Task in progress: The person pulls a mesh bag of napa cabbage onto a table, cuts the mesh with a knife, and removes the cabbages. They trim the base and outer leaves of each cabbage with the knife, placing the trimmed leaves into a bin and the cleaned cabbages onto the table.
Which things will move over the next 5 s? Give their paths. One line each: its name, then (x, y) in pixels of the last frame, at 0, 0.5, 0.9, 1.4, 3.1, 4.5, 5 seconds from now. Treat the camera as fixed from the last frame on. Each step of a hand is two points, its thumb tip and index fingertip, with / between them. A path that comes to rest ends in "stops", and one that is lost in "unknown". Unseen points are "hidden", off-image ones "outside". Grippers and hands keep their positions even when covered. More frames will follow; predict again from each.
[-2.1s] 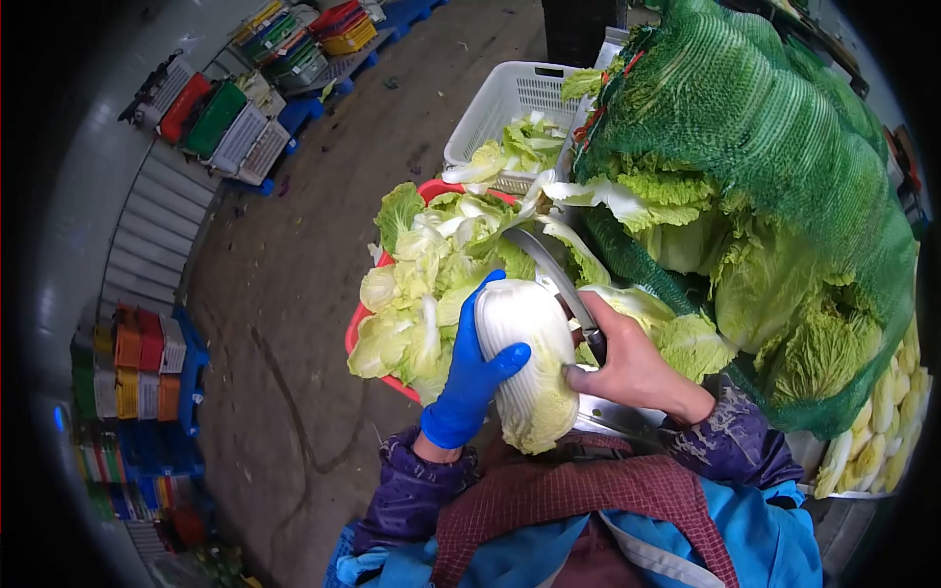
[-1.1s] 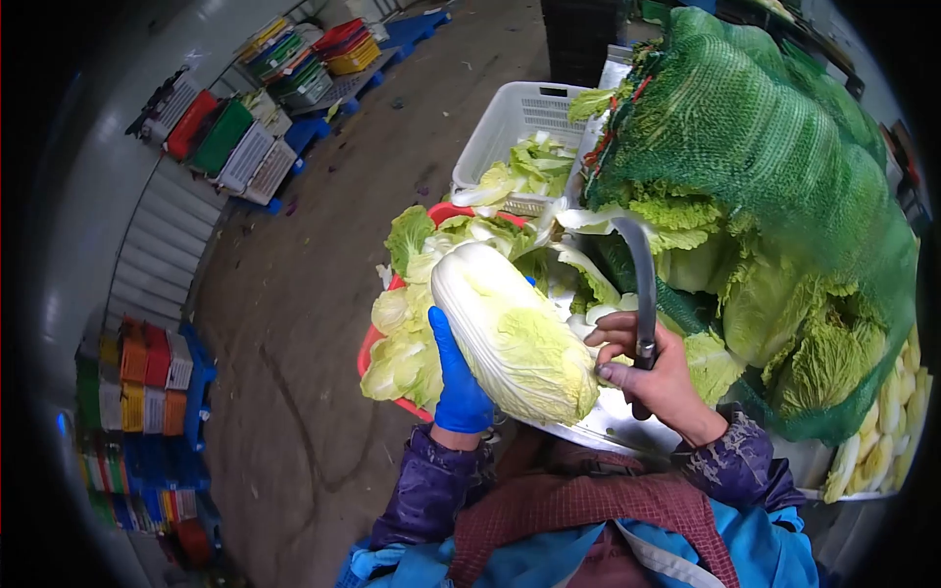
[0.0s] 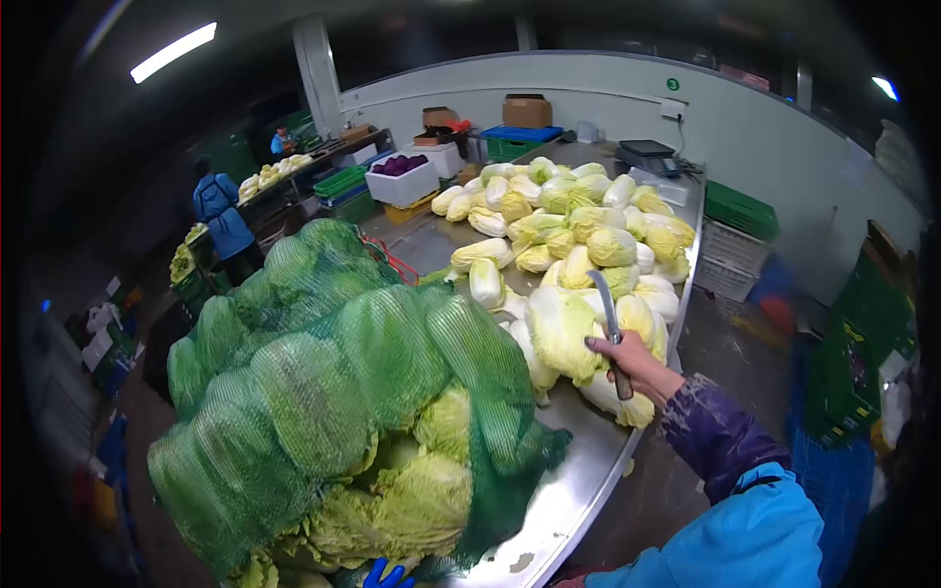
curved knife with black handle: (612, 326) (555, 275) (516, 242) (411, 521) hidden outside outside
pale napa cabbage: (566, 332) (529, 272) hidden hidden hidden hidden hidden
leafy napa cabbage: (423, 503) (423, 503) (423, 503) (429, 545) hidden outside outside
left hand: outside/(385, 569) (377, 587)/(373, 571) (366, 584)/(355, 571) (409, 553)/(439, 524) unknown
right hand: (584, 340)/(593, 347) (543, 265)/(542, 261) (504, 272)/(505, 271) (453, 552)/(419, 509) unknown

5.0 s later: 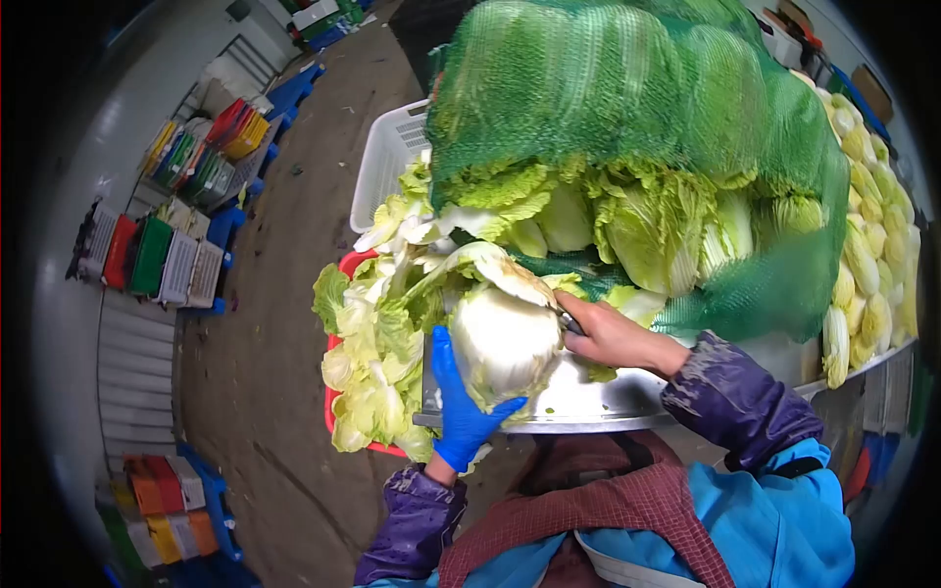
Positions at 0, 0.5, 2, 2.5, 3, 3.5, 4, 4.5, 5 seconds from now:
curved knife with black handle: (562, 315) (479, 285) (532, 277) (546, 256) (623, 241) (558, 378) (556, 418) (560, 364) (595, 281)
leafy napa cabbage: (500, 345) (482, 383) (431, 332) (477, 315) (561, 296) (503, 402) (540, 419) (512, 384) (452, 384)
left hand: (521, 396)/(442, 335) (462, 380)/(433, 347) (377, 333)/(402, 313) (412, 297)/(433, 270) (436, 333)/(336, 273) (490, 433)/(483, 341) (532, 464)/(533, 364) (509, 409)/(493, 352) (379, 372)/(419, 332)
right hand: (563, 345)/(552, 306) (474, 304)/(493, 281) (539, 330)/(548, 301) (522, 332)/(513, 279) (604, 317)/(578, 270) (601, 378)/(588, 360) (611, 371)/(612, 363) (556, 406)/(561, 342) (593, 315)/(595, 268)

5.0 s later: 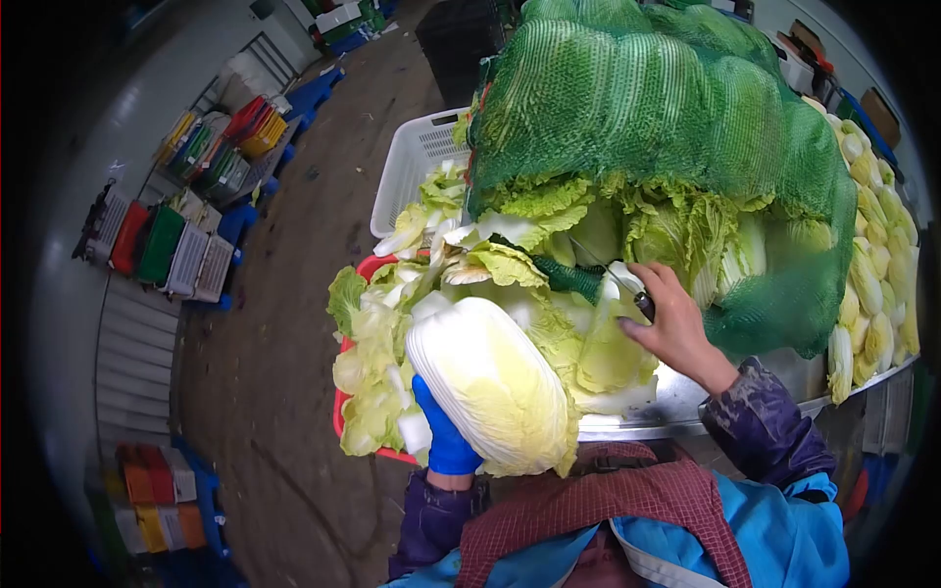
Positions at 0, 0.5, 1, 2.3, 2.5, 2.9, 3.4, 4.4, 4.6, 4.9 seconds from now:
curved knife with black handle: (629, 291) (563, 304) (584, 285) (581, 338) (580, 387) (610, 322) (584, 294) (546, 281) (545, 288) (576, 289)
leafy napa cabbage: (490, 385) (532, 368) (495, 376) (554, 409) (550, 406) (553, 405) (460, 383) (504, 356) (496, 361) (471, 387)
left hand: (419, 371)/(456, 333) (539, 374)/(473, 315) (423, 355)/(491, 302) (552, 443)/(530, 361) (547, 438)/(527, 361) (543, 435)/(522, 363) (413, 368)/(469, 338) (438, 351)/(479, 327) (455, 358)/(480, 334) (408, 361)/(500, 320)
right hand: (626, 323)/(629, 279) (572, 383)/(571, 323) (582, 342)/(577, 298) (622, 359)/(619, 338) (628, 368)/(628, 354) (629, 375)/(626, 332) (581, 340)/(587, 290) (534, 378)/(530, 323) (544, 377)/(536, 317) (580, 330)/(580, 285)

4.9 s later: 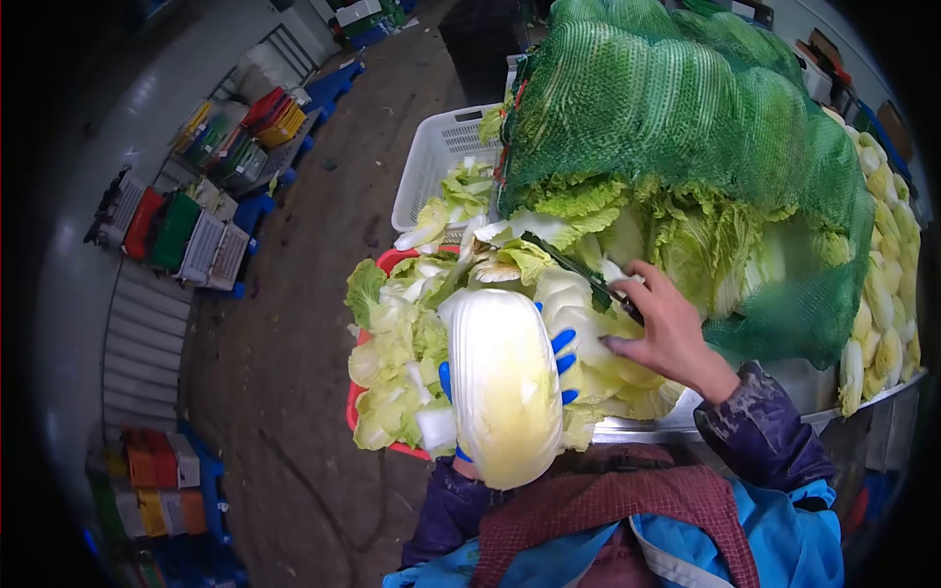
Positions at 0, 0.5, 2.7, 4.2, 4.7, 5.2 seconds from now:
curved knife with black handle: (610, 291) (578, 315) (907, 257) hidden hidden hidden
leafy napa cabbage: (504, 385) (536, 370) hidden hidden hidden hidden
bunch of loose cabbage leaves: (585, 338) (585, 338) (585, 338) (382, 323) (385, 322) (415, 316)
left hand: (442, 357)/(534, 319) (540, 386)/(515, 329) (773, 369)/(755, 347) (384, 345)/(383, 334) (403, 366)/(370, 354) (419, 384)/(398, 368)
right hand: (612, 332)/(614, 287) (581, 398)/(576, 331) (895, 263)/(896, 253) (424, 367)/(426, 342) (417, 344)/(435, 326) (405, 359)/(411, 335)

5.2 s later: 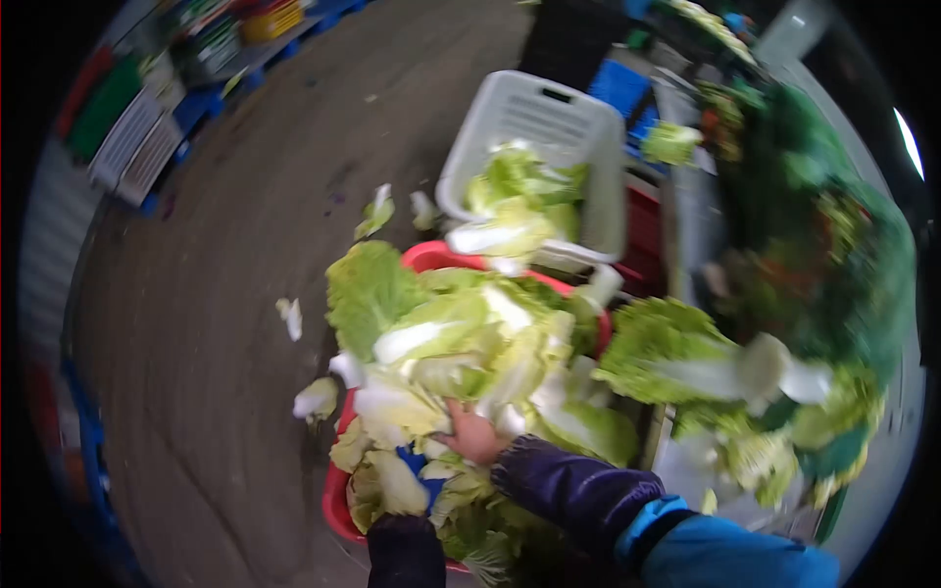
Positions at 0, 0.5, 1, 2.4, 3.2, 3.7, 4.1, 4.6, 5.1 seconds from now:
curved knife with black handle: hidden hidden (864, 411) (782, 532) (761, 498) (749, 479) (714, 466) (712, 478) (639, 512)
large leafy napa cabbage: (829, 404) (829, 404) (831, 398) (741, 562) (717, 490) (719, 492) (720, 505) (614, 532) outside
bunch of loose cabbage leaves: (470, 375) (665, 473) stops
left hand: (450, 472)/(409, 438) (482, 487)/(472, 481) (828, 419)/(814, 403) (744, 573)/(769, 540) (725, 524)/(733, 460) (729, 524)/(737, 455) (725, 527)/(748, 471) (634, 573)/(596, 533) unknown
right hand: (440, 437)/(448, 398) (675, 576)/(668, 550) (849, 436)/(859, 412) (765, 566)/(782, 529) (777, 536)/(794, 513) (745, 511)/(750, 502) (711, 496)/(714, 481) (708, 513)/(711, 492) (655, 537)/(648, 519)

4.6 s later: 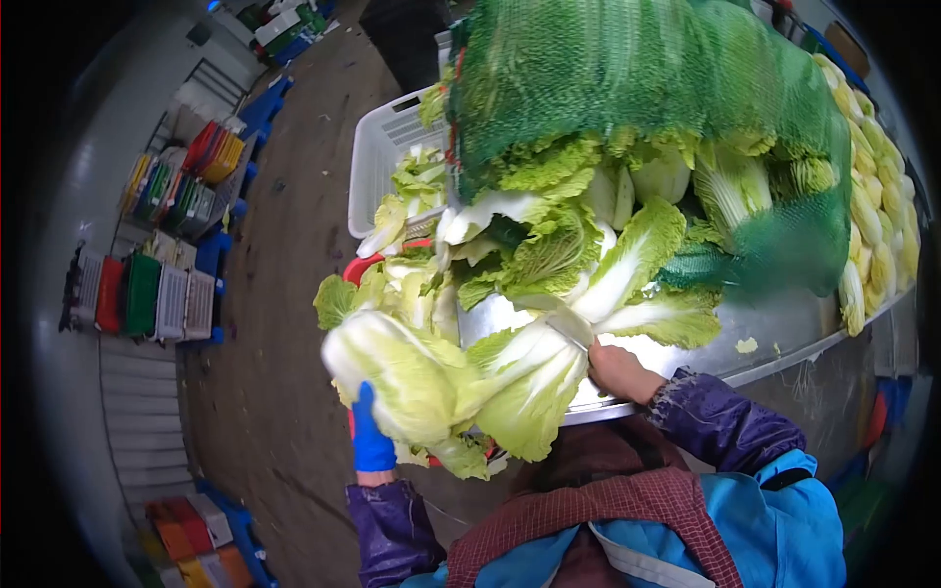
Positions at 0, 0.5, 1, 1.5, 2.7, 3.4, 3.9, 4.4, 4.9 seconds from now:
curved knife with black handle: (570, 332) (358, 348) (434, 328) (470, 349) (493, 430) (468, 436) (500, 367) (508, 293) (542, 262)
large leafy napa cabbage: (394, 375) (291, 473) (399, 404) (427, 394) (468, 432) (483, 438) (461, 418) (461, 364) (475, 370)
left hand: (366, 387)/(373, 372) (270, 474)/(278, 436) (362, 408)/(355, 365) (422, 413)/(386, 356) (454, 464)/(445, 405) (473, 477)/(469, 414) (444, 430)/(457, 395) (457, 375)/(439, 336) (439, 351)/(467, 334)
right hand: (583, 370)/(587, 348) (383, 367)/(392, 359) (418, 386)/(421, 364) (465, 413)/(454, 356) (527, 405)/(529, 393) (531, 385)/(531, 379) (500, 438)/(506, 378) (512, 370)/(504, 313) (569, 319)/(559, 265)

